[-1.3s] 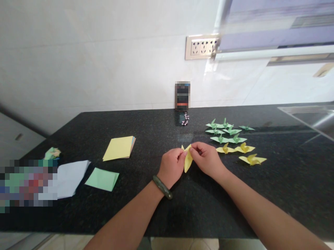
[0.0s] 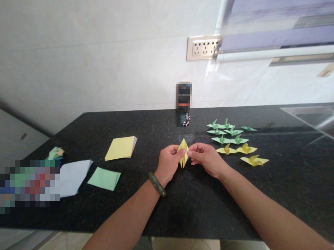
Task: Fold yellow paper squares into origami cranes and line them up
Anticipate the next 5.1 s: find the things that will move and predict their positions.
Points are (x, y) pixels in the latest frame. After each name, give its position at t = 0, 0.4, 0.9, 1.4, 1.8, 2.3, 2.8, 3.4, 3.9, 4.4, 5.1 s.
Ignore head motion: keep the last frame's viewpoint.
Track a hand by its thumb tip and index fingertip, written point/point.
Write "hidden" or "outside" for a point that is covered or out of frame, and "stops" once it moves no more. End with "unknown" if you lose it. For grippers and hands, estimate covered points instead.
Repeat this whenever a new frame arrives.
partly folded yellow origami paper: (183, 153) (186, 154) (187, 154) (190, 159) (190, 161) (189, 161) (190, 163) (190, 163) (189, 164) (189, 166) (189, 160)
left hand: (187, 149)/(186, 150) (188, 149)/(189, 149) (192, 153)/(190, 150) (195, 158)/(193, 155) (195, 160)/(193, 160) (194, 161)/(192, 161) (198, 161)/(197, 162) (196, 157)/(192, 162) (198, 161)/(193, 165) (197, 161)/(193, 166) (189, 161)/(188, 143)
right hand: (187, 153)/(189, 152) (187, 154)/(190, 153) (189, 152)/(190, 152) (189, 150)/(190, 153) (188, 152)/(189, 154) (190, 151)/(190, 154) (188, 155)/(187, 154) (188, 155)/(191, 158) (192, 145)/(197, 155) (189, 152)/(197, 158) (190, 156)/(188, 150)

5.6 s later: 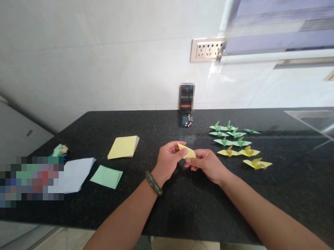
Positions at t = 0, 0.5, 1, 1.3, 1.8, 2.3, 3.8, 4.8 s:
partly folded yellow origami paper: (187, 152) (185, 155) (184, 151) (179, 149) (183, 146) (190, 148) (187, 150) (187, 150)
left hand: (189, 150)/(187, 146) (183, 144)/(191, 152) (190, 150)/(189, 157) (183, 144)/(182, 151) (185, 146)/(186, 150) (186, 145)/(190, 149) (191, 151)/(188, 151) (189, 151)/(191, 151)
right hand: (186, 160)/(188, 163) (183, 163)/(183, 166) (184, 158)/(185, 166) (185, 158)/(189, 169) (187, 152)/(188, 158) (191, 150)/(194, 153) stops

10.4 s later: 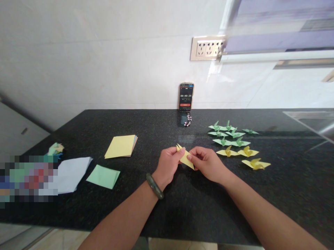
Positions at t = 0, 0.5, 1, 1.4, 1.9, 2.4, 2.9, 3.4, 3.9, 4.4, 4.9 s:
partly folded yellow origami paper: (186, 158) (185, 158) (185, 159) (184, 157) (194, 145) (187, 153) (183, 150) (184, 152) stops
left hand: (187, 147)/(186, 156) (189, 150)/(187, 156) (188, 148)/(185, 155) (186, 147)/(185, 153) (194, 154)/(189, 147) (185, 146)/(185, 148) (183, 144)/(184, 149) (184, 147)/(186, 152) (187, 147)/(186, 151) stops
right hand: (187, 156)/(189, 161) (189, 150)/(192, 162) (186, 159)/(189, 163) (187, 157)/(189, 162) (191, 150)/(191, 149) (191, 149)/(193, 153) (190, 149)/(190, 153) (190, 151)/(186, 154) (191, 150)/(189, 152) (190, 149)/(190, 153) (190, 151)/(190, 154)

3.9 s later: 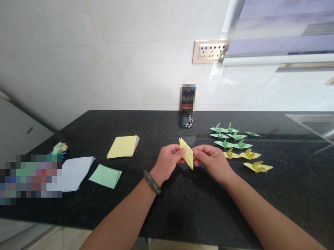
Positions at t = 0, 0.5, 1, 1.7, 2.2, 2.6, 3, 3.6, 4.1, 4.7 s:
left hand: (188, 149)/(188, 152) (187, 149)/(188, 153) (189, 149)/(190, 153) (190, 152)/(192, 155) (188, 149)/(190, 156) (189, 151)/(192, 156) (188, 150)/(191, 155) (188, 148)/(188, 152) (182, 144)/(186, 152) (189, 149)/(190, 156)
right hand: (193, 151)/(190, 153) (192, 151)/(191, 154) (191, 153)/(192, 156) (194, 157)/(188, 156) (193, 157)/(188, 156) (195, 153)/(191, 155) (193, 156)/(189, 156) (189, 162)/(186, 161) (189, 161)/(184, 158) (189, 154)/(194, 163)

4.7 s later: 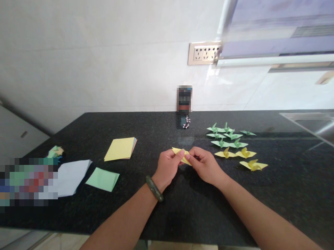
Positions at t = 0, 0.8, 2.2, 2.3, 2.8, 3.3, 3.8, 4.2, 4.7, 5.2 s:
partly folded yellow origami paper: (182, 155) (186, 144) (184, 158) (185, 158) (186, 159) (186, 160) (187, 162) (185, 160) (187, 162) (185, 158)
left hand: (186, 150)/(187, 156) (190, 153)/(192, 151) (189, 156)/(189, 157) (189, 156)/(189, 158) (191, 158)/(191, 159) (190, 158)/(191, 162) (188, 162)/(189, 166) (188, 158)/(189, 162) (188, 162)/(189, 165) (189, 156)/(189, 159)
right hand: (186, 155)/(191, 163) (191, 155)/(187, 154) (192, 157)/(186, 157) (193, 158)/(186, 157) (192, 157)/(189, 157) (193, 160)/(188, 161) (192, 160)/(190, 161) (190, 159)/(187, 161) (191, 159)/(190, 161) (190, 155)/(188, 157)

